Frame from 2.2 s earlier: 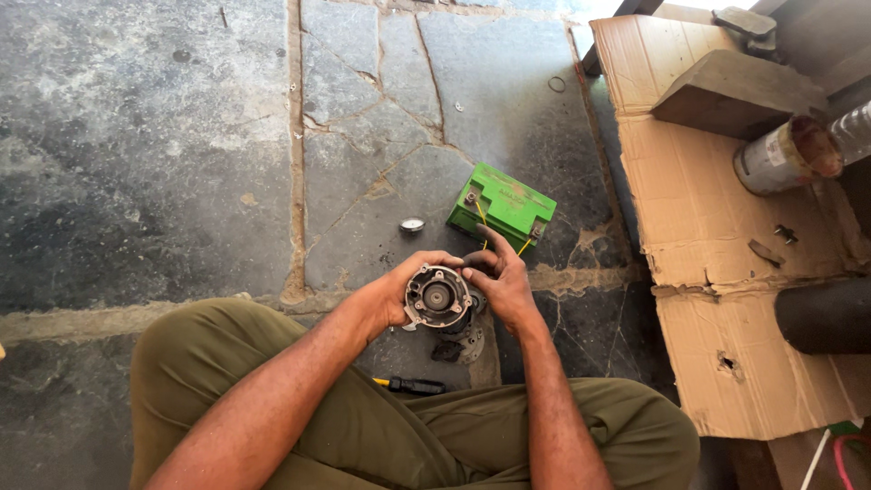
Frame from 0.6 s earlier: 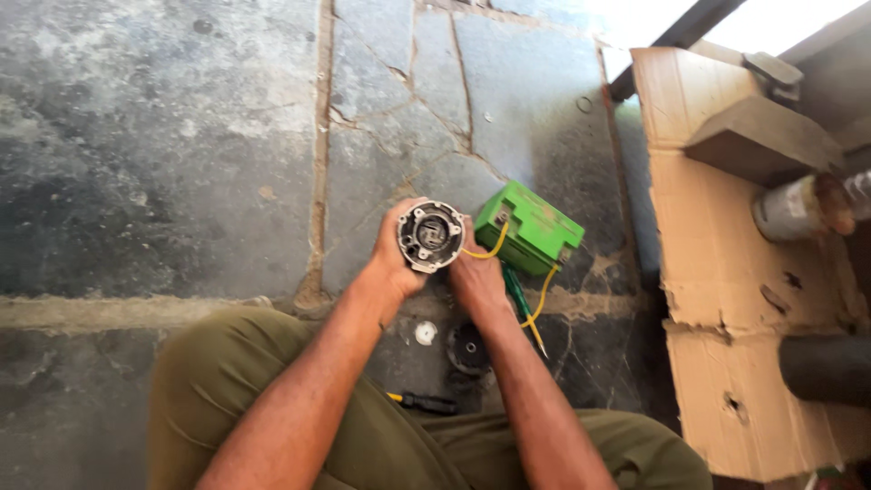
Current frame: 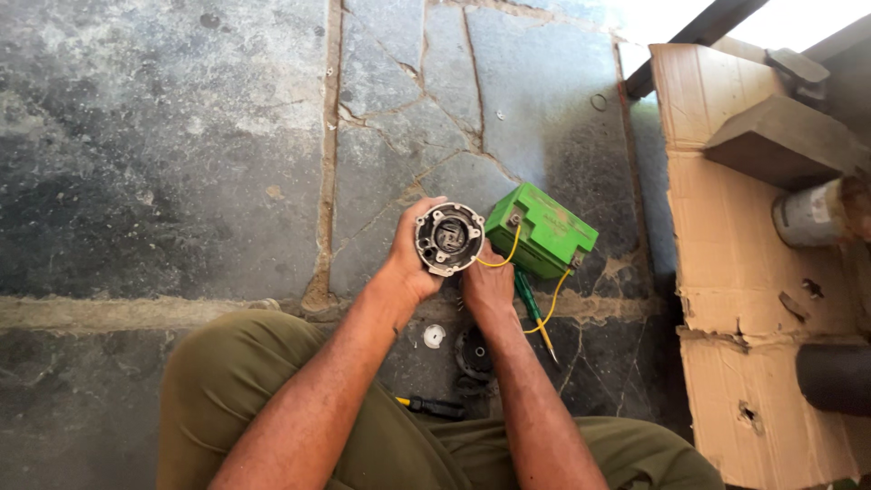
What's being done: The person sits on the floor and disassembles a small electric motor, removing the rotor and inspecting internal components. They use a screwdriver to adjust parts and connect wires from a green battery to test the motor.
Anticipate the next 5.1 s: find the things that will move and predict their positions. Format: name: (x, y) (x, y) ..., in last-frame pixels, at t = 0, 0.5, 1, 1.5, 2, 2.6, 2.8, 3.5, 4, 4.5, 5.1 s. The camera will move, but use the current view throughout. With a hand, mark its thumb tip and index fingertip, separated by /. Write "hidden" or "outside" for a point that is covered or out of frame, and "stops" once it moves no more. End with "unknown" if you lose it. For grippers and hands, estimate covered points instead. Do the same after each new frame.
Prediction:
red cylindrical motor with metal flange: (449, 238) (457, 256) (470, 281) (474, 287) (477, 293) (482, 299) (481, 298) (479, 293) (477, 289) (475, 288) (468, 278)
small dark rectangular vane: hidden (515, 313) (520, 309) (513, 296) (518, 295) (509, 301) hidden hidden hidden hidden hidden
yellow battery wire: (551, 308) (596, 298) stops
left hand: (435, 198)/(452, 208) (445, 215)/(464, 228) (469, 241)/(484, 259) (472, 248)/(490, 268) (477, 251)/(491, 271) (482, 256)/(488, 271) (483, 255)/(493, 273) (479, 251)/(489, 268) (475, 249)/(488, 266) (473, 246)/(486, 265) (466, 238)/(483, 256)
right hand: (468, 263)/(467, 247) (498, 322)/(510, 314) (529, 305)/(529, 291) (521, 308)/(523, 282) (521, 303)/(528, 289) (513, 308)/(522, 298) (513, 307)/(526, 292) (528, 309)/(535, 284) (526, 311)/(530, 293) (516, 317)/(516, 291) (552, 297)/(560, 275)

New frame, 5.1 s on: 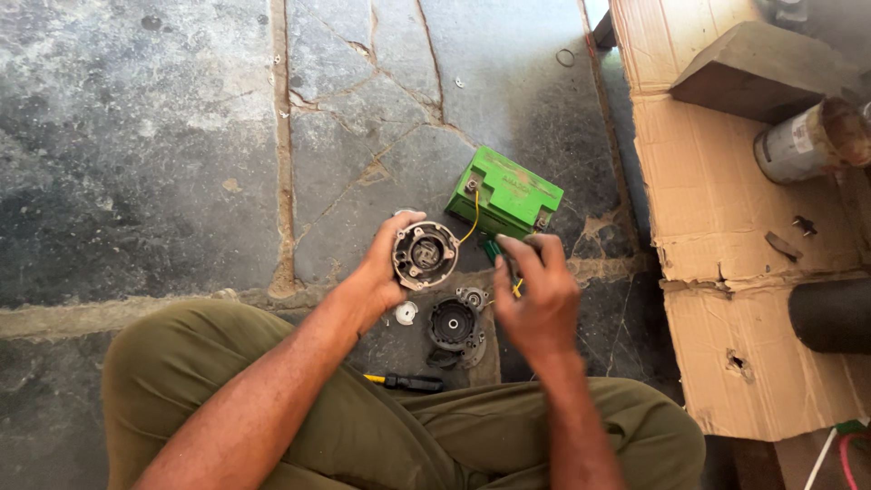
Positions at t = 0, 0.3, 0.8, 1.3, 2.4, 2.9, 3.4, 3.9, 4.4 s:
yellow battery wire: (519, 283) (519, 283) (519, 283) (519, 283) (539, 269) (517, 271) (526, 262) (529, 251) (532, 254)
right hand: (497, 264)/(502, 240) (465, 334)/(484, 286) (438, 370)/(455, 292) (434, 364)/(452, 290) (479, 318)/(501, 319) (524, 307)/(544, 306) (506, 328)/(483, 306) (477, 294)/(482, 283) (470, 297)/(478, 281)

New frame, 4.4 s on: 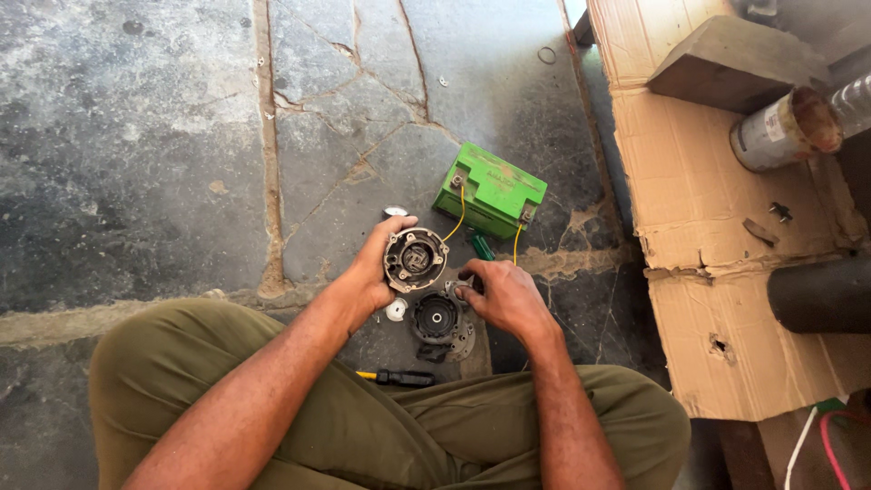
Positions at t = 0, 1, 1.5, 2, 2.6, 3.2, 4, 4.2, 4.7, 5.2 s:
red cylindrical motor with metal flange: (415, 259) (417, 264) (427, 281) (431, 280) (418, 248) (426, 248) (428, 246) (429, 255) (429, 263) (430, 263)
yellow battery wire: (517, 246) (514, 241) (516, 241) (514, 241) (501, 244) (501, 244) (501, 244) (501, 244) (525, 229) (521, 230)
left hand: (412, 218)/(427, 235) (419, 221)/(431, 240) (440, 236)/(441, 249) (432, 235)/(446, 255) (413, 215)/(414, 231) (414, 211)/(388, 233) (421, 218)/(406, 223) (426, 215)/(436, 229) (431, 225)/(455, 247) (435, 223)/(458, 251)
right hand: (459, 290)/(466, 275) (461, 276)/(467, 248) (461, 273)/(457, 251) (461, 275)/(455, 248) (422, 305)/(464, 209) (424, 297)/(456, 217) (445, 276)/(461, 221) (482, 238)/(474, 217) (461, 245)/(457, 238) (463, 247)/(459, 240)

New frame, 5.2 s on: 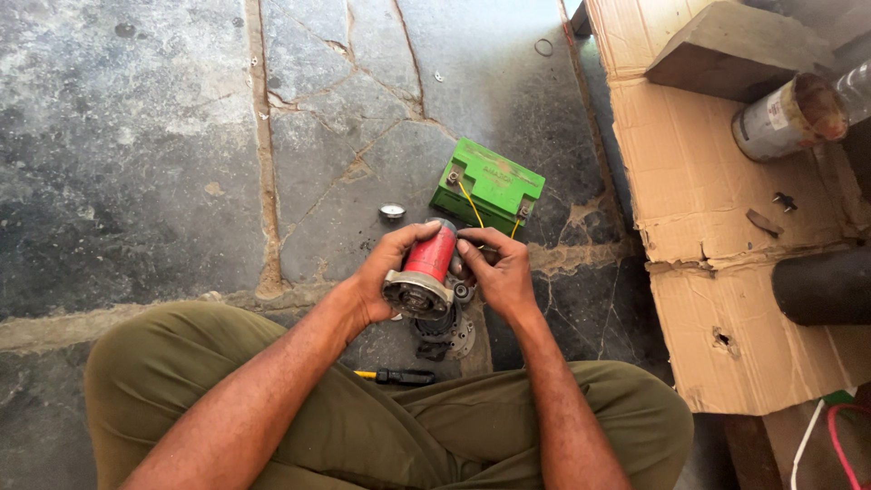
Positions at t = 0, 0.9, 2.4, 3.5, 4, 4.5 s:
red cylindrical motor with metal flange: (427, 263) (433, 276) (429, 266) (415, 265) (404, 286) (411, 284)
yellow battery wire: (472, 206) (474, 200) (472, 205) (466, 219) (477, 225) (494, 220)
yellow battery wire: (516, 229) (493, 292) (516, 229) stops
left hand: (431, 222)/(456, 250) (448, 246)/(465, 263) (436, 232)/(455, 243) (428, 225)/(441, 243) (429, 266)/(443, 254) (427, 271)/(439, 271)
right hand: (461, 245)/(457, 238) (485, 231)/(479, 220) (468, 248)/(460, 239) (479, 289)/(470, 268) (499, 247)/(493, 219) (487, 255)/(481, 243)

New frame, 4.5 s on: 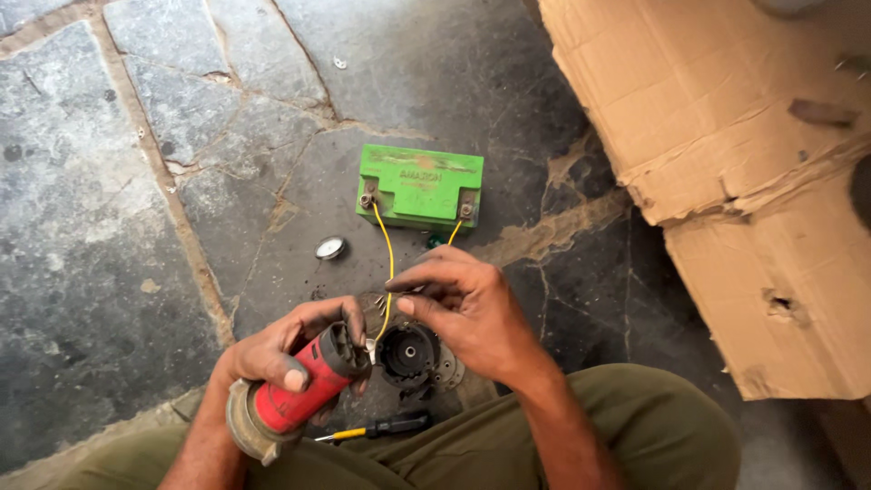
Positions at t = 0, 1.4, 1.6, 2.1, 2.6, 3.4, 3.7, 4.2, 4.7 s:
red cylindrical motor with metal flange: (299, 387) (349, 333) (352, 332) (350, 340) (351, 334) (275, 258) (263, 260) (286, 270) (281, 273)
yellow battery wire: (391, 267) (187, 380) (190, 378) (192, 387) (231, 372) (214, 368) stops
yellow battery wire: (453, 234) (416, 264) (411, 268) (399, 279) (396, 286) (348, 368) (296, 384) outside outside
left hand: (299, 378)/(359, 336) (358, 298)/(382, 303) (362, 300)/(387, 308) (359, 302)/(386, 314) (358, 294)/(384, 303) (225, 246)/(250, 236) (212, 252)/(238, 237) (230, 250)/(257, 247) (218, 255)/(248, 254)
right hand: (402, 308)/(395, 291) (398, 284)/(392, 272) (402, 288)/(395, 275) (399, 287)/(393, 280) (419, 280)/(413, 272) (465, 331)/(476, 315) (421, 310)/(427, 294) (368, 364)/(369, 348) (444, 324)/(419, 292)

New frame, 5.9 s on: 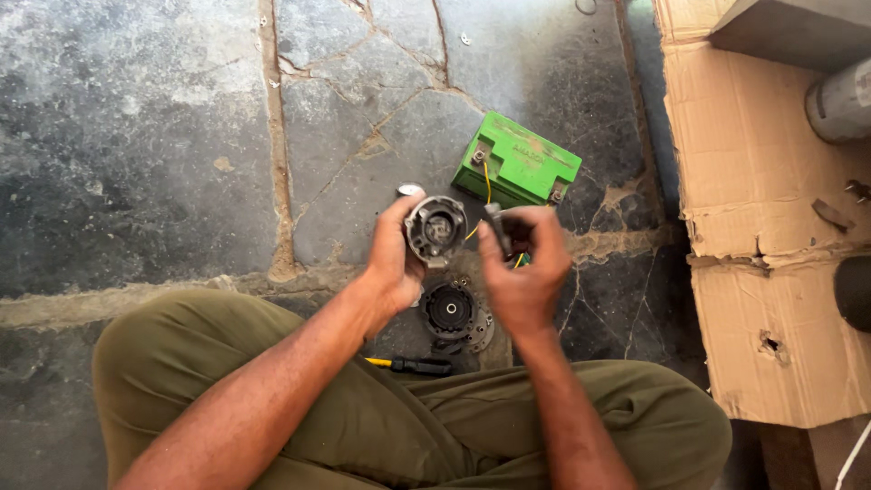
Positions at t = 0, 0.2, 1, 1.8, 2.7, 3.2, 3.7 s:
red cylindrical motor with metal flange: (435, 229) (445, 239) (437, 233) (435, 232) (445, 248) (450, 258) (440, 236)
small metal cover plate with bearing: (498, 231) (457, 240) (440, 232) (441, 233) (450, 248) (450, 256) (437, 237)
left hand: (417, 194)/(442, 206) (427, 203)/(449, 218) (417, 195)/(446, 209) (419, 201)/(442, 206) (434, 211)/(454, 227) (443, 216)/(465, 238) (422, 200)/(453, 216)
right hand: (484, 227)/(505, 219) (443, 246)/(459, 222) (439, 275)/(457, 200) (439, 263)/(465, 214) (457, 239)/(459, 227) (454, 237)/(459, 225) (436, 271)/(465, 215)

